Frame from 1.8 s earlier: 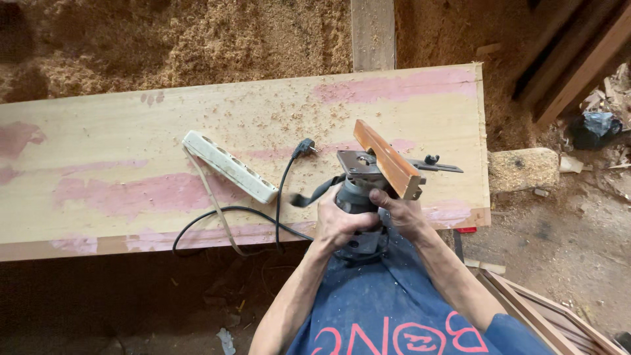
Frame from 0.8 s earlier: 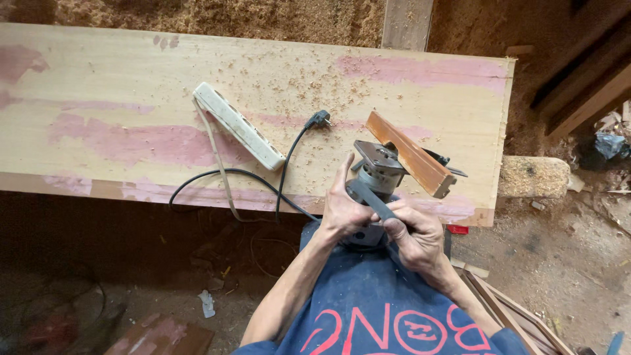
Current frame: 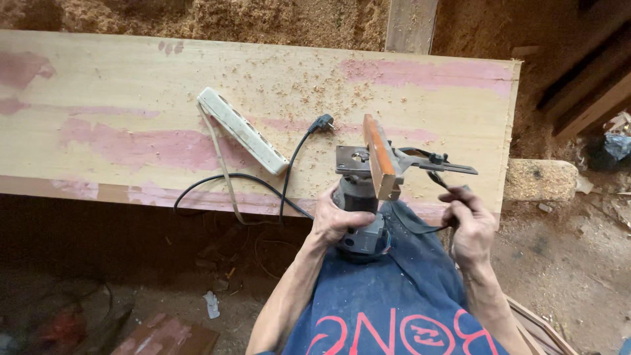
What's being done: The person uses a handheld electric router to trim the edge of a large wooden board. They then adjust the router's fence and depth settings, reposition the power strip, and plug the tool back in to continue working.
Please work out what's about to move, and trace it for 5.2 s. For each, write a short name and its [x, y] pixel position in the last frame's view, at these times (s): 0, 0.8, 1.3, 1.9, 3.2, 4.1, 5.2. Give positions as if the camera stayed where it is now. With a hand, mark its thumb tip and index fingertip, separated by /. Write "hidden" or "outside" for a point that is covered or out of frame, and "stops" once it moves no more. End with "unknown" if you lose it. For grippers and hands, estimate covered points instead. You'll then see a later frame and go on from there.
handheld electric router with wooden fence: [362, 189] [386, 200] [387, 196] [384, 196] [387, 173] stops
long black rubber strap: [440, 183] [388, 146] [394, 131] [408, 109] [388, 213] [389, 216] [390, 218]
left hand: [371, 217]/[366, 186] [392, 228]/[390, 193] [391, 228]/[390, 188] [387, 225]/[386, 187] [398, 203]/[391, 165] [399, 206]/[393, 169] [401, 207]/[396, 171]
right hand: [459, 201]/[458, 186] [397, 167]/[398, 164] [398, 149]/[398, 145] [418, 115]/[415, 113] [368, 228]/[393, 182] [369, 232]/[394, 183] [371, 233]/[394, 184]

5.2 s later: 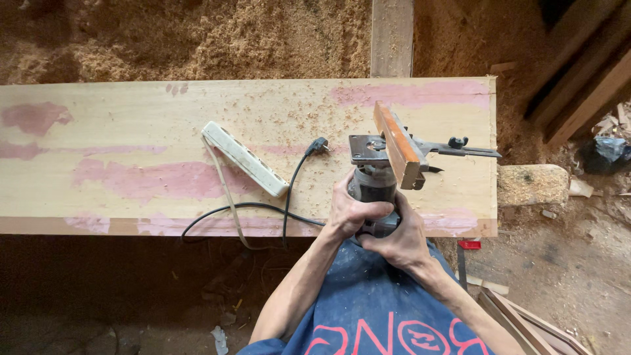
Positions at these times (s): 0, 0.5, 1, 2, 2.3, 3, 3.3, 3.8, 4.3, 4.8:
handheld electric router with wooden fence: [376, 180] [377, 181] [377, 180] [380, 181] [365, 170] [378, 171] [374, 176] [377, 179] [362, 172] [351, 173]
long black rubber strap: [381, 222] [382, 222] [383, 223] [385, 223] [407, 221] [368, 169] [365, 174] [368, 186] [368, 192] [389, 186]
left hand: [389, 208]/[382, 177] [389, 208]/[383, 178] [389, 208]/[384, 177] [392, 208]/[386, 179] [378, 191]/[358, 151] [382, 188]/[349, 156] [388, 196]/[344, 159] [380, 195]/[351, 157] [370, 187]/[348, 161] [365, 197]/[345, 168]
right hand: [364, 237]/[382, 190] [364, 237]/[383, 193] [365, 238]/[382, 191] [367, 241]/[384, 197] [426, 196]/[422, 183] [376, 183]/[373, 166] [382, 195]/[378, 182] [381, 194]/[373, 204] [385, 209]/[386, 224] [423, 196]/[429, 208]

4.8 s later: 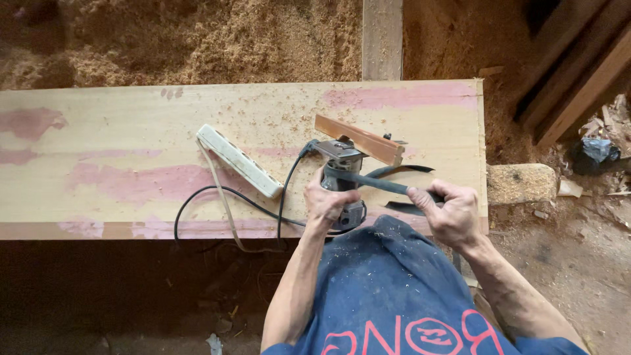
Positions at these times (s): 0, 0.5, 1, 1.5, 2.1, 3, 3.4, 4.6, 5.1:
handheld electric router with wooden fence: [343, 173] [335, 191] [345, 193] [345, 160] [347, 126] [314, 141] [339, 209] [342, 147] [340, 123]
long black rubber strap: [380, 183] [369, 152] [347, 139] [355, 145] [346, 153] [374, 201] [379, 188] [341, 134] [339, 132]
left hand: [357, 195]/[338, 168] [345, 227]/[347, 199] [327, 213]/[336, 169] [339, 171]/[332, 141] [352, 156]/[326, 117] [329, 155]/[304, 134] [359, 244]/[348, 199] [340, 159]/[325, 134] [333, 140]/[319, 114]
right hand: [412, 191]/[418, 204] [371, 142]/[376, 146] [352, 93]/[371, 75] [358, 131]/[381, 137] [354, 183]/[359, 198] [435, 246]/[434, 252] [413, 153]/[416, 165] [353, 121]/[372, 123] [344, 148]/[351, 157]

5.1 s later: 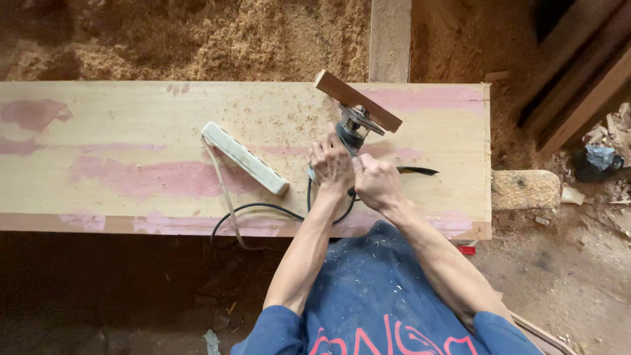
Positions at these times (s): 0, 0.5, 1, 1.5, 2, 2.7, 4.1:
handheld electric router with wooden fence: [349, 133] [352, 144] [357, 142] [347, 125] [309, 104] [357, 231] [365, 183]
long black rubber strap: [349, 143] [353, 152] [347, 161] [318, 176] [372, 203] [343, 227] [327, 143]
left hand: [341, 150]/[328, 123] [354, 151]/[341, 126] [353, 152]/[341, 130] [346, 149]/[327, 133] [324, 126]/[290, 103] [371, 251]/[334, 203] [360, 205]/[348, 184]
right hand: [353, 159]/[360, 168] [360, 166]/[357, 155] [342, 183]/[339, 176] [241, 258]/[261, 254] [443, 288]/[422, 282] [360, 118]/[372, 130] [326, 145]/[327, 156]

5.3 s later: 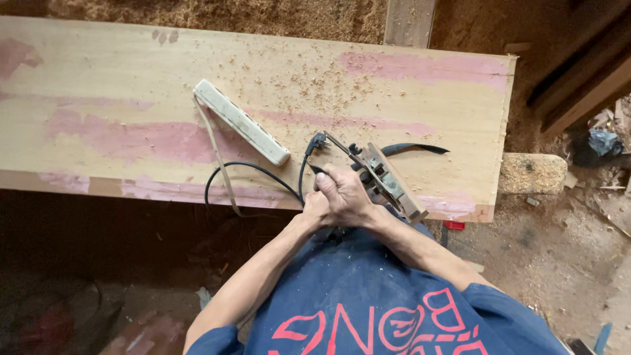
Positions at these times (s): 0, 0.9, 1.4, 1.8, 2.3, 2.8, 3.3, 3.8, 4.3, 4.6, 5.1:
handheld electric router with wooden fence: [370, 192] [335, 213] [329, 208] [326, 192] [345, 224] [327, 218] [319, 253] [334, 276] [327, 245] [321, 237] [309, 222]
long black rubber strap: [320, 173] [297, 193] [307, 208] [366, 222] [321, 224] [304, 179] [322, 202] [333, 242] hidden hidden hidden
left hand: [348, 200]/[349, 181] [348, 191]/[351, 178] [328, 175]/[334, 181] [313, 194]/[317, 198] [328, 207]/[324, 209] [324, 181]/[310, 167] [337, 219]/[329, 201] [355, 242]/[345, 214] [344, 216]/[342, 199] [334, 215]/[333, 197] [333, 217]/[331, 202]
right hand: [319, 174]/[318, 182] [301, 199]/[308, 207] [319, 221]/[328, 235] [427, 201]/[431, 222] [349, 187]/[347, 189] [325, 190]/[322, 188] [340, 230]/[334, 226] [351, 255]/[342, 254] [356, 240]/[340, 242] [346, 224]/[337, 230] [346, 224]/[337, 216]

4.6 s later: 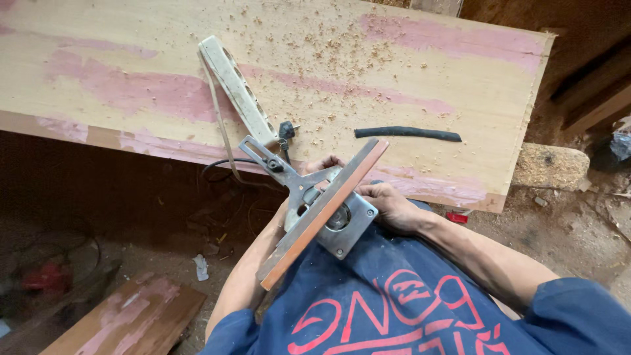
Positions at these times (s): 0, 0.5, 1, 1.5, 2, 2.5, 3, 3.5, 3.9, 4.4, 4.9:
handheld electric router with wooden fence: [327, 209] [317, 191] [323, 224] [334, 245] [329, 241] [335, 245] [328, 193] [340, 166] [404, 158] [533, 118] [419, 112]
long black rubber strap: hidden hidden hidden [332, 204] [330, 194] [329, 202] [334, 197] [338, 193] [397, 166] [525, 122] [413, 113]
left hand: [344, 187]/[344, 169] [342, 189]/[341, 174] [354, 194]/[347, 179] [352, 207]/[343, 186] [347, 200]/[335, 187] [346, 201]/[334, 189] [345, 183]/[344, 175] [323, 154]/[326, 146] [362, 159]/[385, 125] [312, 126]/[314, 82] [400, 146]/[390, 101]
right hand: [356, 198]/[345, 203] [356, 197]/[347, 189] [353, 206]/[351, 207] [361, 217]/[354, 206] [354, 213]/[352, 204] [358, 214]/[345, 208] [353, 171]/[354, 175] [334, 190]/[348, 157] [415, 156]/[394, 130] [534, 106]/[545, 100] [406, 112]/[416, 109]

